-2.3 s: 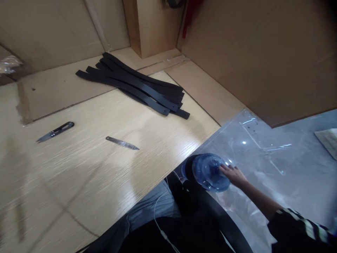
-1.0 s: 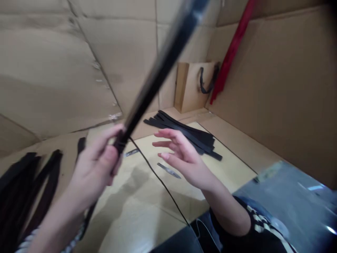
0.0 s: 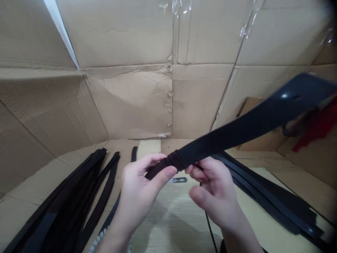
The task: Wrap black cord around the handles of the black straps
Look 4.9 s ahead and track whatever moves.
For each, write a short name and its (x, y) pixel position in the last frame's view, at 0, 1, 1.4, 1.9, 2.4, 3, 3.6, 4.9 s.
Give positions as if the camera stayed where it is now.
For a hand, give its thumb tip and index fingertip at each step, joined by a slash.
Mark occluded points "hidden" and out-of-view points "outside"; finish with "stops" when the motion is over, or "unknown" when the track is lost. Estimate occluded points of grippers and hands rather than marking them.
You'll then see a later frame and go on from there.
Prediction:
black curved strap: (176, 161) (172, 163) (178, 165) (176, 165) (184, 173) (175, 151) (190, 163) (187, 158)
black cord: (207, 218) (208, 218) (211, 213) (206, 206) (216, 211) (212, 210) (217, 200) (214, 209)
left hand: (177, 167)/(172, 165) (165, 158)/(157, 167) (159, 160)/(158, 166) (152, 152)/(147, 162) (174, 193)/(163, 186) (148, 153)/(144, 159) (181, 173)/(180, 185) (177, 166)/(178, 185)
right hand: (184, 176)/(184, 179) (174, 159)/(188, 172) (180, 162)/(190, 168) (190, 162)/(195, 179) (199, 173)/(195, 169) (192, 148)/(198, 170) (213, 157)/(202, 157) (201, 152)/(191, 141)

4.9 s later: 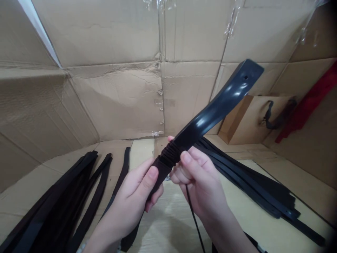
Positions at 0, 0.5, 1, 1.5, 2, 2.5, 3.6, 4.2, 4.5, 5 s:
black curved strap: (170, 156) (166, 159) (171, 164) (165, 165) (166, 166) (167, 164) (165, 165) (168, 166) (161, 170) (166, 167)
black cord: (190, 204) (183, 203) (182, 210) (172, 214) (178, 216) (186, 214) (196, 207) (197, 226) (192, 224) (189, 222)
left hand: (160, 164)/(164, 183) (157, 166)/(158, 187) (160, 170)/(167, 174) (158, 171)/(162, 172) (160, 173)/(165, 145) (156, 168)/(160, 147) (158, 162)/(168, 181) (165, 175)/(165, 157) (161, 173)/(158, 172) (163, 179)/(164, 177)
right hand: (180, 149)/(171, 138) (174, 155)/(161, 148) (178, 158)/(169, 148) (170, 161)/(162, 155) (170, 162)/(166, 162) (167, 162)/(166, 159) (164, 172)/(172, 172) (171, 166)/(163, 173) (165, 166)/(166, 175) (176, 160)/(171, 173)

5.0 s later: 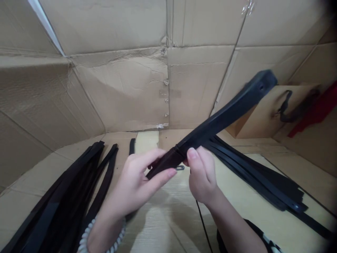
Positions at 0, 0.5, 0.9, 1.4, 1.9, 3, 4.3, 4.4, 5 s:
black curved strap: (175, 156) (176, 155) (171, 146) (173, 151) (183, 164) (170, 147) (177, 156) (176, 155) (194, 182)
black cord: (199, 209) (202, 206) (200, 202) (194, 198) (202, 196) (200, 202) (205, 195) (206, 195) (210, 195)
left hand: (171, 168)/(172, 166) (175, 168)/(173, 164) (162, 153)/(161, 148) (176, 162)/(173, 153) (180, 166)/(183, 167) (163, 152)/(164, 152) (172, 157)/(172, 146) (173, 160)/(171, 148) (202, 187)/(182, 179)
right hand: (185, 149)/(179, 162) (183, 145)/(176, 155) (177, 143)/(183, 162) (175, 146)/(176, 137) (190, 140)/(183, 150) (174, 149)/(172, 154) (180, 153)/(179, 159) (181, 149)/(179, 155) (197, 142)/(189, 146)

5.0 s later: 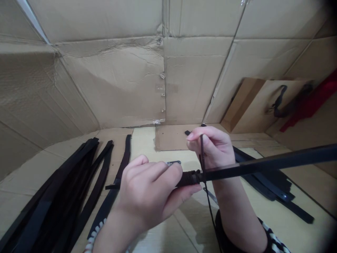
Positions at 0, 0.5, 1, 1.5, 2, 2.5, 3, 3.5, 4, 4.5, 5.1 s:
black curved strap: (190, 178) (146, 143) (159, 147) (161, 145) (157, 149) (157, 152) (154, 162) (143, 154) (138, 155) (149, 161) (153, 155)
black cord: (206, 191) (200, 203) (172, 194) (188, 195) (173, 198) (171, 199) (168, 207) (175, 209) (179, 195) (190, 195) (194, 225)
left hand: (198, 182)/(177, 175) (150, 146)/(149, 144) (160, 152)/(164, 133) (161, 151)/(162, 133) (157, 160)/(151, 136) (157, 162)/(158, 143) (163, 170)/(157, 143) (134, 134)/(160, 146) (129, 136)/(158, 148) (138, 141)/(173, 158) (163, 155)/(155, 160)
right hand: (194, 136)/(185, 140) (168, 158)/(162, 162) (165, 157)/(160, 141) (165, 144)/(163, 140) (162, 147)/(160, 146) (161, 150)/(160, 154) (159, 164)/(158, 163) (156, 154)/(151, 160) (173, 158)/(172, 176) (172, 171)/(169, 194) (162, 161)/(163, 174)

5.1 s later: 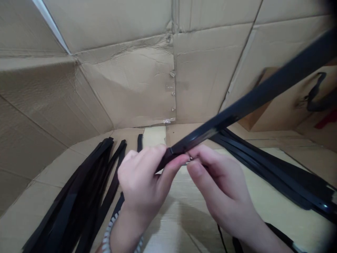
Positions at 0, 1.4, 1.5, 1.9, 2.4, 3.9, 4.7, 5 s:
black curved strap: (170, 154) (176, 152) (177, 152) (178, 147) (185, 154) (186, 159) (186, 168) (176, 154)
black cord: (220, 229) (217, 200) (217, 200) (231, 224) (221, 204) (215, 204) (214, 205) (210, 203)
left hand: (179, 155)/(171, 159) (180, 162)/(180, 150) (181, 161)/(181, 150) (178, 153)/(176, 144) (185, 159)/(182, 144) (186, 166)/(189, 178) (191, 184)/(191, 172) (184, 167)/(181, 152)
right hand: (180, 161)/(180, 174) (182, 152)/(175, 145) (182, 151)/(176, 145) (185, 149)/(186, 153) (183, 159)/(184, 152) (186, 160)/(177, 151) (191, 155)/(189, 148) (187, 156)/(173, 145)

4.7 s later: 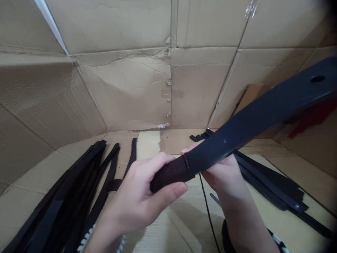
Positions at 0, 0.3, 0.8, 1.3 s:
black curved strap: (182, 169) (173, 156) (170, 149) (171, 149)
black cord: (205, 200) (202, 199) (200, 199) (208, 225)
left hand: (186, 183)/(186, 172) (180, 168)/(178, 155) (174, 155)/(166, 149) (171, 152)/(165, 149)
right hand: (187, 157)/(185, 151) (183, 158)/(171, 148) (175, 151)/(172, 150) (165, 155)/(171, 147)

